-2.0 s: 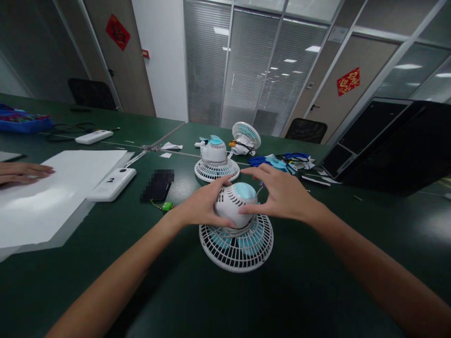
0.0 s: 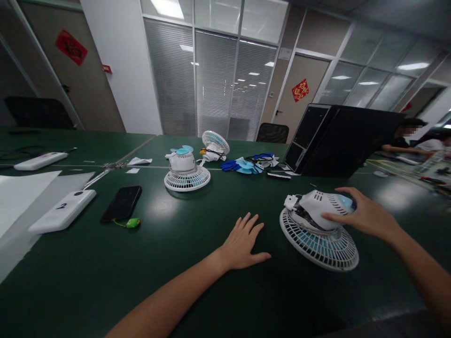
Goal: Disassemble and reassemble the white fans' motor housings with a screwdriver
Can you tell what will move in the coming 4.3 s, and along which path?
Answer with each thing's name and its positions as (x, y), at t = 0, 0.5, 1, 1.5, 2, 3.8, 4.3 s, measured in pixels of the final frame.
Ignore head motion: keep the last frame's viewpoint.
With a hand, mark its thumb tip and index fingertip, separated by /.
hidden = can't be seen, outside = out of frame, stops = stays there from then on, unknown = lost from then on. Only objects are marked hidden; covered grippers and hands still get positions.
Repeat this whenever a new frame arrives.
white desk fan with blue blades: (319, 228) (336, 224) stops
light blue round cap: (345, 202) (358, 198) (361, 201) (362, 201) (361, 199) (345, 283) (345, 283)
left hand: (273, 262)/(265, 224) (262, 256)/(267, 233) (262, 258)/(268, 235) (269, 264)/(269, 233) (269, 262)/(270, 234) (269, 261)/(269, 235) (269, 263)/(268, 241)
right hand: (324, 212)/(337, 193) (352, 202)/(357, 194) (355, 201)/(358, 197) (364, 191)/(362, 199) (352, 191)/(358, 193) (373, 157)/(365, 158) (385, 156)/(375, 156)

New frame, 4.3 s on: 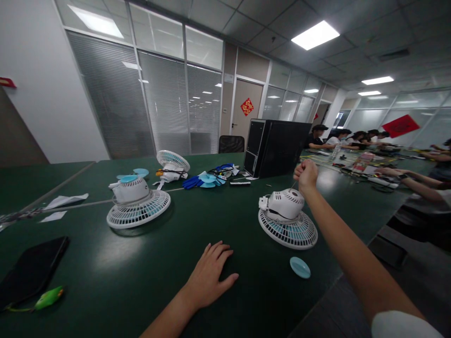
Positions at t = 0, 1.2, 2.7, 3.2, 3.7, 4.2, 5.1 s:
small purple-handled screwdriver: (300, 170) (298, 172) (300, 168) (298, 170) (311, 176) (311, 177) (324, 187)
left hand: (237, 277)/(235, 253) (237, 278)/(235, 255) (236, 278)/(235, 256) (285, 220)/(275, 194) (296, 213)/(286, 193) (293, 202)/(286, 189) (293, 190)/(289, 188)
right hand: (300, 156)/(296, 157) (294, 159)/(291, 161) (292, 165)/(296, 172) (291, 170)/(293, 169) (304, 173)/(308, 174) (304, 173)/(308, 175) (323, 177)/(324, 184)

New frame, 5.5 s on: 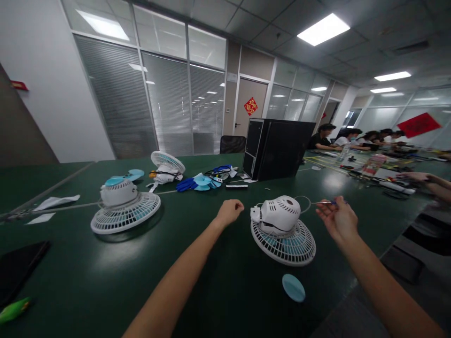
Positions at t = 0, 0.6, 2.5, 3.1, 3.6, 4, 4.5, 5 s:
white desk fan with blue blades: (283, 230) (283, 230) (258, 216) (140, 260) (121, 272) (118, 280) (115, 276) (113, 281)
small purple-handled screwdriver: (330, 203) (321, 202) hidden hidden hidden (168, 217) (236, 200) (244, 213)
left hand: (248, 210)/(246, 206) (245, 219)/(243, 214) (251, 216)/(243, 199) (117, 269)/(131, 240) (70, 261)/(102, 246) (70, 266)/(74, 239) (93, 269)/(93, 240) (94, 270)/(91, 242)
right hand: (334, 196)/(333, 201) (306, 198)/(310, 199) unknown

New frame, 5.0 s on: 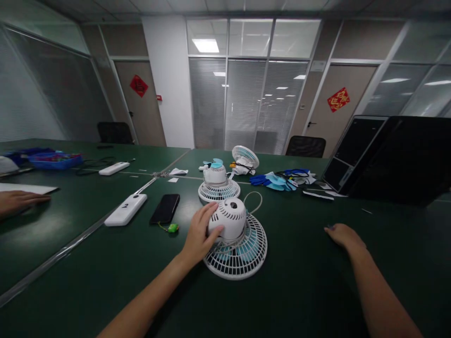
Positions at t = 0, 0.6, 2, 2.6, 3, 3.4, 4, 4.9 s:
small purple-handled screwdriver: (330, 228) (277, 183) (238, 200) (256, 168) (243, 168) (236, 172) (234, 173) (230, 173)
left hand: (219, 224)/(219, 205) (230, 208)/(229, 189) (235, 214)/(228, 194) (234, 215)/(232, 202) (234, 215)/(231, 203) (234, 215)/(230, 199) (233, 211)/(232, 201) (228, 201)/(232, 204)
right hand: (325, 225)/(328, 225) (264, 182)/(266, 189) (224, 202)/(225, 204) (250, 164)/(248, 162) (239, 163)/(239, 159) (231, 171)/(231, 163) (228, 173)/(232, 161) (229, 174)/(227, 163)

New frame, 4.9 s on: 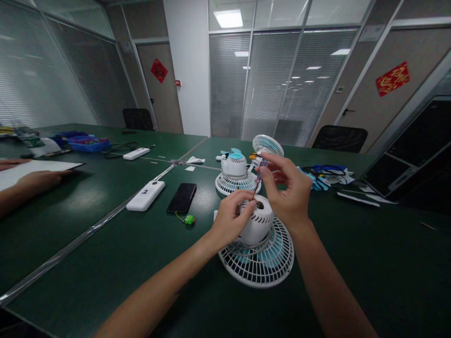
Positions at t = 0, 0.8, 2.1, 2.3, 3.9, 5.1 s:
light blue round cap: hidden hidden hidden hidden outside (261, 204)
small purple-handled screwdriver: (262, 169) (262, 171) (257, 170) (275, 166) hidden (267, 195)
left hand: (254, 202)/(258, 205) (254, 201)/(259, 205) (253, 201)/(259, 205) (252, 201)/(260, 206) (253, 202)/(260, 205) (259, 214)/(254, 195)
right hand: (261, 169)/(258, 156) (263, 167)/(259, 157) (256, 176)/(254, 155) (271, 168)/(280, 148) outside/(428, 263) (247, 198)/(264, 197)

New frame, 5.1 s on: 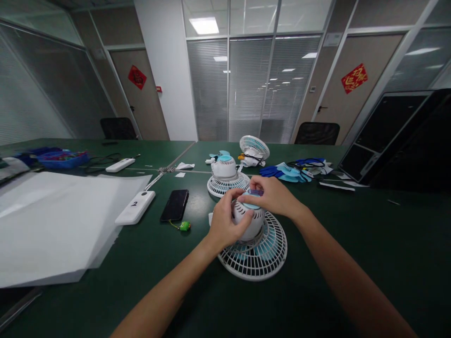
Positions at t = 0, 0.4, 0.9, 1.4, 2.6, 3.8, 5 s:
small purple-handled screwdriver: (256, 192) (256, 194) (266, 195) (255, 193) (264, 191) (304, 205) (267, 210)
left hand: (251, 210)/(245, 193) (253, 210)/(247, 195) (252, 209)/(247, 195) (253, 210)/(246, 194) (257, 215)/(241, 189) (258, 216)/(244, 189) (247, 235)/(242, 189)
right hand: (239, 197)/(254, 194) (237, 201)/(253, 196) (248, 202)/(252, 201) (250, 201)/(252, 199) (255, 204)/(243, 201) (280, 212)/(303, 216) (242, 227)/(247, 194)

